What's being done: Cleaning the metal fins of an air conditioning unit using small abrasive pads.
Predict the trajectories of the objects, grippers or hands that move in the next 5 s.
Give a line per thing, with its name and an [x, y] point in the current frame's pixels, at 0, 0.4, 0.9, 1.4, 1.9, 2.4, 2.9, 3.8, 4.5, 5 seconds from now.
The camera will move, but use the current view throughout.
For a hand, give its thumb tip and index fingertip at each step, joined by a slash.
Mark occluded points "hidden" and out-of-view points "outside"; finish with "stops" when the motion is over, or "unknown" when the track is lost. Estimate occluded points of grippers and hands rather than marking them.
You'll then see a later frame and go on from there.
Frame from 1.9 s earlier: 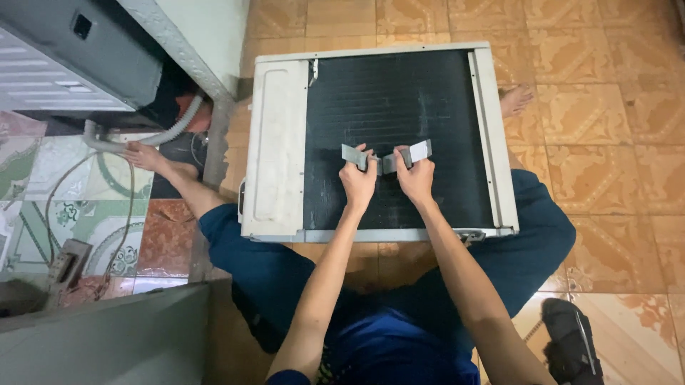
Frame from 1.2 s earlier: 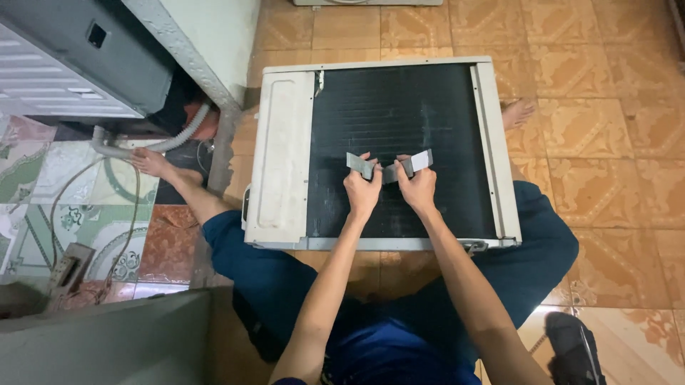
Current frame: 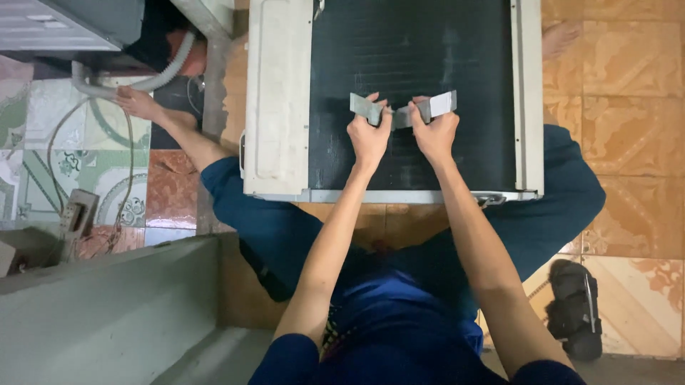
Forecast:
plain gray metal strip: [369, 109] [369, 110] [371, 112] [371, 113] [368, 114] [370, 113] [368, 116] [380, 113] [387, 108] [387, 108]
left hand: [386, 109]/[380, 94] [387, 110]/[381, 94] [388, 111]/[382, 98] [387, 111]/[383, 98] [384, 112]/[381, 100] [385, 112]/[381, 100] [386, 116]/[379, 103] [393, 114]/[388, 112] [395, 108]/[387, 122] [395, 109]/[385, 119]

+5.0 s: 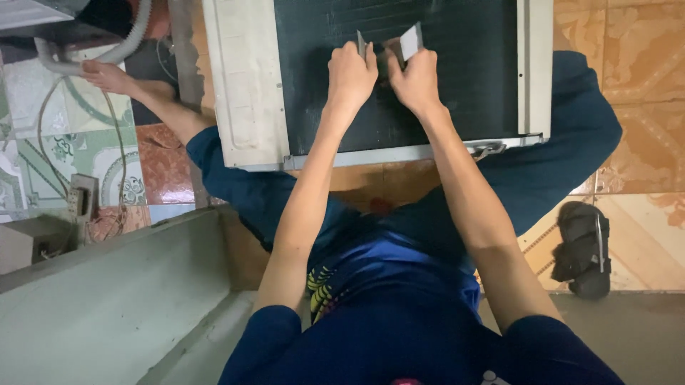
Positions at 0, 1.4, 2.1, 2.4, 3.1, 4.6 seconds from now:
plain gray metal strip: [362, 47] [363, 54] [367, 56] [367, 60] [368, 60] [350, 66]
metal strip with white label: [406, 47] [408, 57] [411, 62] [429, 70] [406, 63] [440, 78]
left hand: [370, 47]/[361, 60] [370, 56]/[365, 70] [373, 61]/[367, 73] [374, 65]/[368, 75] [374, 63]/[368, 76] [362, 52]/[360, 48]
right hand: [390, 56]/[386, 47] [391, 61]/[390, 54] [400, 63]/[395, 56] [417, 69]/[413, 62] [391, 69]/[390, 62] [417, 71]/[425, 61]

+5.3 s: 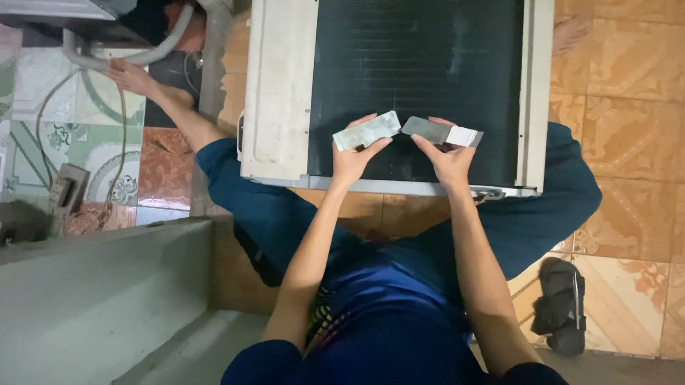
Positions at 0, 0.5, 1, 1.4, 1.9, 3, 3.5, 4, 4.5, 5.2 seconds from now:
plain gray metal strip: [366, 132] [371, 135] [372, 137] [360, 126] [353, 127] [371, 99] [383, 73] [390, 63] [392, 63] [400, 60]
metal strip with white label: [442, 133] [447, 132] [450, 132] [450, 131] [452, 133] [452, 119] stops
left hand: [393, 142]/[378, 116] [395, 149]/[384, 123] [395, 153]/[385, 127] [379, 132]/[370, 116] [373, 124]/[363, 116] [384, 94]/[385, 89] [395, 73]/[398, 65] [402, 67]/[403, 59] [403, 64]/[403, 64] [400, 64]/[398, 76]
right hand: [412, 137]/[432, 119] [420, 136]/[432, 122] [422, 135]/[436, 116] [423, 132]/[436, 119] [426, 131]/[433, 133] [431, 127]/[433, 128] stops

